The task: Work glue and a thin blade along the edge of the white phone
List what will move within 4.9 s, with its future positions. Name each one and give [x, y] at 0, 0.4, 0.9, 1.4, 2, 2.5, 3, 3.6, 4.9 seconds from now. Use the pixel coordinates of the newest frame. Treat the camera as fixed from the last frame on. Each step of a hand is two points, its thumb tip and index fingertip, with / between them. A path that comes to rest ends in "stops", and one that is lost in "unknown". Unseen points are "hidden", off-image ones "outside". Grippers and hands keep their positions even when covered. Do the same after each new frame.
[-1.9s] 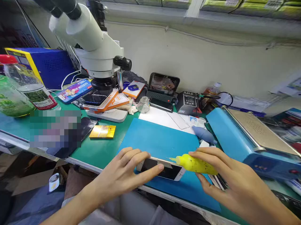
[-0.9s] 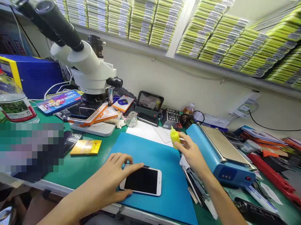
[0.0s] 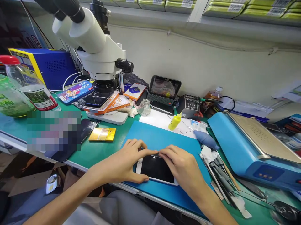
white smartphone: [158, 169] [157, 169] [156, 168] [157, 168] [157, 168] [157, 168] [160, 157] [165, 169] [157, 172]
thin metal razor blade: [158, 155] [156, 155] [155, 154] [156, 153] [155, 153] [174, 146] [180, 157] [186, 156] [164, 156]
left hand: [145, 178]/[158, 152] [145, 178]/[158, 151] [145, 178]/[158, 152] [145, 176]/[157, 146] [145, 177]/[155, 147] [143, 182]/[155, 148] [157, 154]/[153, 130] [180, 192]/[176, 161] [161, 191]/[154, 160]
right hand: [157, 156]/[158, 154] [155, 151]/[157, 151] [156, 155]/[157, 154] [154, 149]/[157, 151] [155, 150]/[157, 149] [172, 145]/[173, 145] [177, 156]/[179, 155] [184, 155]/[186, 153] [168, 156]/[164, 157]

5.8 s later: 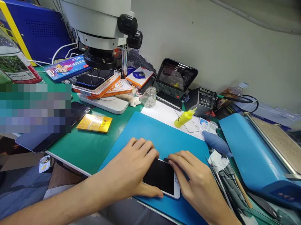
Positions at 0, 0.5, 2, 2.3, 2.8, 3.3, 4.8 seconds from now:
white smartphone: [158, 176] [157, 176] [158, 177] [161, 181] [166, 189] [166, 188] [156, 173]
yellow glue bottle: [184, 118] [184, 118] [185, 119] [192, 118] [228, 201] [232, 200] [185, 117]
thin metal razor blade: [167, 161] [167, 159] [170, 163] [174, 169] hidden hidden [166, 160]
left hand: [161, 199]/[154, 161] [161, 197]/[155, 161] [161, 187]/[167, 159] [154, 189]/[174, 167] [156, 187]/[176, 190] [154, 185]/[175, 189] [159, 186]/[164, 154]
right hand: [172, 159]/[167, 160] [168, 160]/[166, 160] [183, 120]/[187, 113] [181, 120]/[185, 113] [228, 212]/[218, 183] [245, 212]/[217, 184] [164, 153]/[165, 152]

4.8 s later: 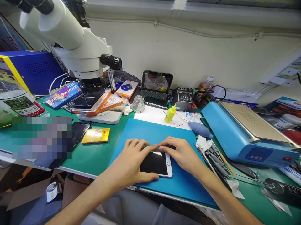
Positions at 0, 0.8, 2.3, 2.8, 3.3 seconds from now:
white smartphone: [153, 163] [151, 164] [146, 165] stops
thin metal razor blade: [159, 151] [157, 150] [146, 148] stops
left hand: [157, 173]/[157, 147] [149, 177]/[149, 146] [144, 183]/[139, 150] [145, 183]/[140, 151] [144, 180]/[139, 151]
right hand: [156, 146]/[158, 145] [158, 146]/[159, 143] [150, 146]/[146, 148] [150, 150]/[147, 150] [147, 144]/[144, 149]

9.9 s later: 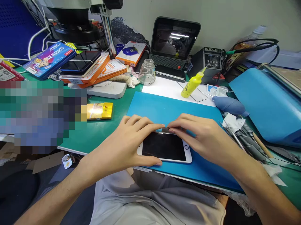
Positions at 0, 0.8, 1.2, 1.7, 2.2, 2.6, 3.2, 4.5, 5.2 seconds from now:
white smartphone: [164, 147] [164, 146] [164, 146] [163, 147] [164, 147] [165, 147] [165, 147] [180, 150] [247, 156]
thin metal razor blade: [166, 130] [169, 131] [168, 133] [167, 129] [166, 129] [168, 132] [170, 131] [207, 131] hidden
left hand: [159, 160]/[164, 128] [160, 158]/[166, 128] [159, 158]/[163, 126] [159, 157]/[163, 125] [159, 157]/[164, 126] [160, 159]/[163, 125] [160, 159]/[162, 124] [184, 161]/[189, 138] [232, 169]/[271, 128]
right hand: [172, 128]/[167, 130] [176, 129]/[171, 130] [176, 131]/[173, 132] [170, 127]/[170, 130] [168, 127]/[171, 128] [177, 132]/[172, 131] [177, 132]/[171, 131] [224, 134]/[221, 121] [258, 189]/[265, 119]

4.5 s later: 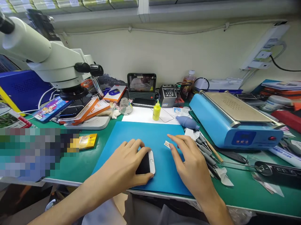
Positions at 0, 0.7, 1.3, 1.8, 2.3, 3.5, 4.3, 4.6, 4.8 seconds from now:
white smartphone: [145, 164] [147, 154] [143, 156] [146, 156] [150, 158] [133, 153] [134, 154] [138, 150] [141, 151]
left hand: [148, 174]/[151, 153] [150, 166]/[152, 137] [146, 173]/[149, 136] [145, 168]/[146, 134] [121, 159]/[132, 146] [121, 151]/[128, 142] [134, 164]/[135, 141] [139, 167]/[141, 143] [141, 171]/[145, 148]
right hand: [168, 145]/[167, 136] [149, 171]/[150, 133] [144, 161]/[146, 133] unknown

